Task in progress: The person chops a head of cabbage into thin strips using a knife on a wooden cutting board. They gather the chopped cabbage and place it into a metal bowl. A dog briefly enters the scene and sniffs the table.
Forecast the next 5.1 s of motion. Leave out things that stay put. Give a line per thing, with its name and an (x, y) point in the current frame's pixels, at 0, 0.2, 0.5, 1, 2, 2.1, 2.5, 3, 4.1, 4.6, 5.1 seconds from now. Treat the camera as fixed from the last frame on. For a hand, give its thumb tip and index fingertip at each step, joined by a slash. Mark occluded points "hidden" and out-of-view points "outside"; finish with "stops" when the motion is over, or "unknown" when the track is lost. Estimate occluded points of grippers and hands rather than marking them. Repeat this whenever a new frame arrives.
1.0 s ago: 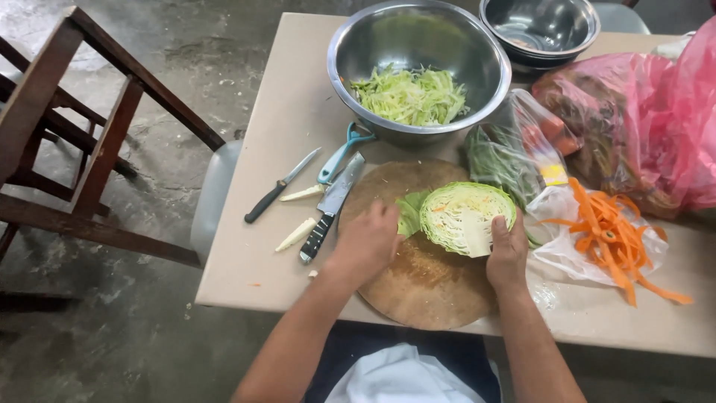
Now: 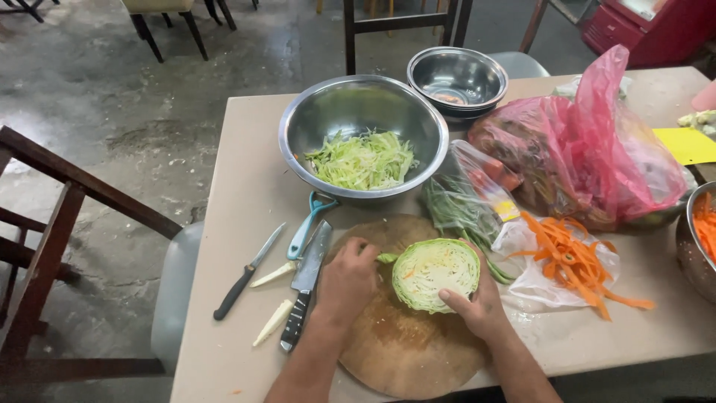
halved green cabbage: (436, 274) (438, 273) (438, 273) (439, 272) (439, 274) (439, 273) (439, 273) (438, 262) (420, 224) stops
loose green cabbage leaf: (386, 257) (382, 253) (384, 255) (383, 255) (383, 255) (383, 255) (381, 255) (374, 246) (446, 323) (454, 314) (453, 331)
large black-handled chef's knife: (307, 282) (307, 282) (307, 282) (307, 282) (307, 282) (307, 282) (307, 282) (307, 282) (310, 276) (305, 281) (421, 327)
left hand: (369, 262)/(376, 253) (371, 259)/(374, 252) (372, 260)/(374, 253) (372, 259)/(373, 252) (372, 259)/(371, 255) (373, 259)/(371, 255) (373, 259)/(370, 254) (359, 253)/(358, 243) (306, 328)/(300, 320) (295, 334)/(288, 302) (400, 375)/(403, 340)
right hand: (442, 291)/(462, 242) (443, 290)/(463, 242) (443, 290)/(463, 243) (444, 289)/(464, 243) (444, 289)/(463, 243) (444, 289)/(463, 243) (445, 289)/(464, 242) (443, 275)/(467, 236) (445, 325)/(451, 299) (459, 321)/(465, 304) (461, 329)/(459, 317)

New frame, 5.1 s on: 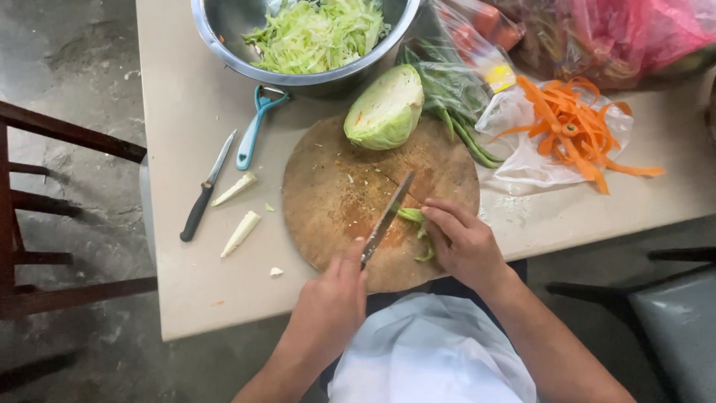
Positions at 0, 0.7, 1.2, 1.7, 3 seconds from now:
loose green cabbage leaf: (418, 227) (422, 228) (425, 234) (429, 236) (406, 204)
large black-handled chef's knife: (383, 227) (397, 221) (398, 220) (395, 227) (402, 221)
left hand: (361, 276)/(361, 243) (348, 281)/(374, 243) (355, 280)/(376, 246) (365, 277)/(372, 244) (358, 279)/(379, 241)
right hand: (427, 224)/(424, 212) (426, 219)/(426, 217) (442, 224)/(431, 220) (439, 225)/(436, 221) (423, 212)/(422, 213)

